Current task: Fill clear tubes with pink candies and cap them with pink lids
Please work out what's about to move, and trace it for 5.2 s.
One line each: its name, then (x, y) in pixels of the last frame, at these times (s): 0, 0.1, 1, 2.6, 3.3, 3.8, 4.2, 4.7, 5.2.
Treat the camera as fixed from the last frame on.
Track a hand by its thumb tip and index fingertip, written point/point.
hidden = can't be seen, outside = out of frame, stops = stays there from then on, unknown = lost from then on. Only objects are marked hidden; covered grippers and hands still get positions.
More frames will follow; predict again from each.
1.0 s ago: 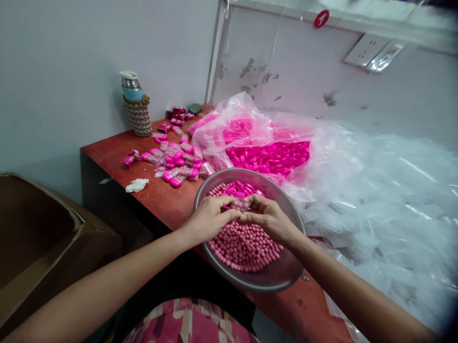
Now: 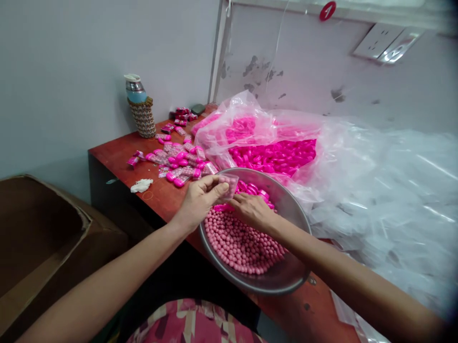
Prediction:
clear plastic tube: (227, 186) (230, 188) (234, 212) hidden hidden hidden hidden hidden hidden
clear plastic tube: hidden hidden hidden hidden hidden (225, 224) (227, 218) (244, 208) (240, 202)
left hand: (231, 186)/(233, 182) (231, 188)/(234, 184) (236, 216)/(242, 218) unknown
right hand: (234, 208)/(230, 207) (232, 207)/(228, 206) (249, 219)/(240, 209) (326, 228)/(318, 221) (329, 234)/(328, 229) (228, 227)/(228, 232) (232, 219)/(232, 215) (258, 219)/(252, 214) (259, 196)/(258, 197)

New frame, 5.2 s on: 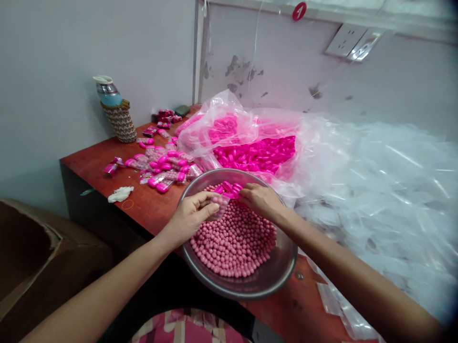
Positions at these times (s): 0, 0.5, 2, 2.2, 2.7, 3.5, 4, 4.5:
clear plastic tube: (218, 206) (214, 200) (222, 214) (217, 217) (218, 216) (220, 219) hidden hidden
left hand: (224, 205)/(225, 200) (218, 201)/(220, 195) (222, 217)/(230, 210) (219, 217)/(227, 212) (219, 214)/(229, 205) (222, 218)/(231, 210) (201, 142)/(196, 128) (261, 227)/(262, 211)
right hand: (242, 196)/(242, 197) (234, 204)/(236, 199) (236, 213)/(227, 202) (234, 221)/(223, 210) (237, 221)/(229, 206) (227, 211)/(216, 216) (306, 221)/(305, 224) (313, 224)/(308, 223)

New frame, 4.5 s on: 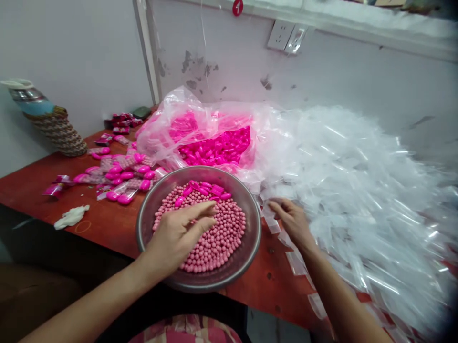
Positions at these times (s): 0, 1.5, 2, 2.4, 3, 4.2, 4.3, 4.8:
clear plastic tube: hidden (180, 217) (185, 216) (176, 212) (179, 213) (176, 220) (176, 222) (180, 229)
pink lid: hidden hidden hidden hidden (191, 198) (189, 213) (192, 216) (187, 224)
left hand: (213, 219)/(216, 202) (171, 209)/(176, 191) (184, 215)/(191, 209) (180, 211)/(184, 205) (182, 214)/(188, 205) (178, 217)/(188, 204) (181, 221)/(191, 209) (183, 226)/(194, 216)
right hand: (271, 203)/(268, 203) (182, 227)/(181, 219) (204, 212)/(201, 202) (218, 198)/(218, 202) (191, 205)/(199, 198) (202, 224)/(196, 202) (207, 221)/(200, 204) (186, 217)/(179, 223)

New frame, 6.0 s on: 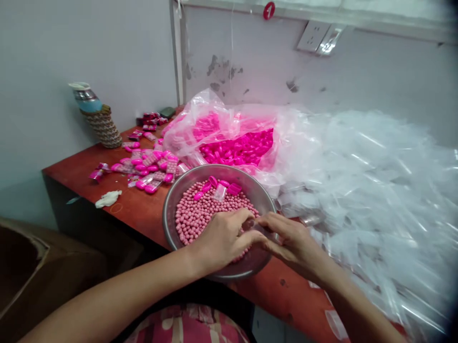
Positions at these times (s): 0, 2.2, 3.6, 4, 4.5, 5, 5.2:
clear plastic tube: (259, 227) hidden (201, 199) (204, 198) (206, 202) (205, 207) (204, 209)
pink lid: hidden hidden hidden (221, 203) (215, 200) (212, 206) (209, 208)
left hand: (261, 233)/(257, 228) (175, 186)/(184, 177) (202, 196)/(207, 194) (203, 196)/(210, 191) (207, 207)/(213, 199) (205, 207)/(213, 202) (204, 208)/(213, 205)

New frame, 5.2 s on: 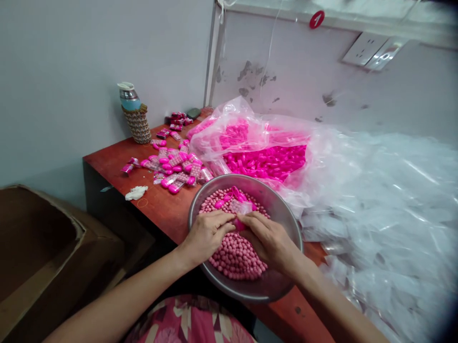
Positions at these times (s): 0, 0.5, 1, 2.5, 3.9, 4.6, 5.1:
pink lid: (240, 225) (247, 218) (240, 223) hidden hidden hidden hidden
clear plastic tube: hidden hidden hidden (239, 222) (237, 215) (222, 203) (225, 210)
left hand: (235, 224)/(243, 222) (235, 217)/(239, 214) (234, 221)/(243, 221) (221, 205)/(225, 198) (240, 221)/(241, 214) (223, 205)/(223, 196) (229, 208)/(230, 202)
right hand: (244, 230)/(233, 220) (264, 215)/(257, 206) (244, 222)/(234, 219) (243, 220)/(246, 222) (277, 211)/(273, 211) (233, 195)/(236, 193) (233, 216)/(238, 210)

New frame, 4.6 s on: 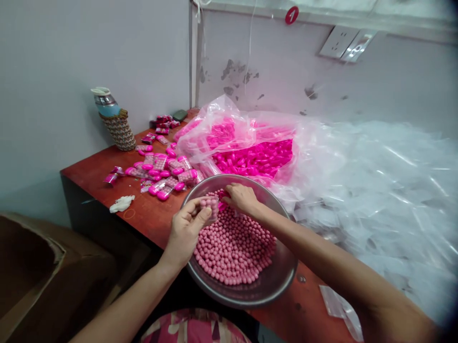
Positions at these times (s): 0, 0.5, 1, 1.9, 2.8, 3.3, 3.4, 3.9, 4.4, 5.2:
clear plastic tube: (228, 258) (228, 258) (228, 258) (228, 258) (228, 258) (230, 247) (229, 246) (228, 226) (223, 225) (216, 223)
clear plastic tube: (210, 207) (214, 214) (223, 225) (217, 227) (221, 234) hidden hidden hidden hidden hidden
left hand: (211, 209)/(211, 199) (217, 212)/(218, 206) (227, 227)/(234, 218) (221, 224)/(228, 214) (225, 233)/(236, 226) (201, 172)/(201, 155) (210, 198)/(214, 188) (224, 222)/(227, 221) (204, 216)/(209, 211) (220, 227)/(225, 214)
right hand: (224, 197)/(227, 194) (222, 219)/(227, 212) (237, 227)/(233, 213) (237, 230)/(230, 215) (227, 222)/(215, 226) (236, 240)/(243, 237) (232, 246)/(239, 236) (230, 226)/(231, 209) (235, 228)/(230, 230) (224, 227)/(224, 218)

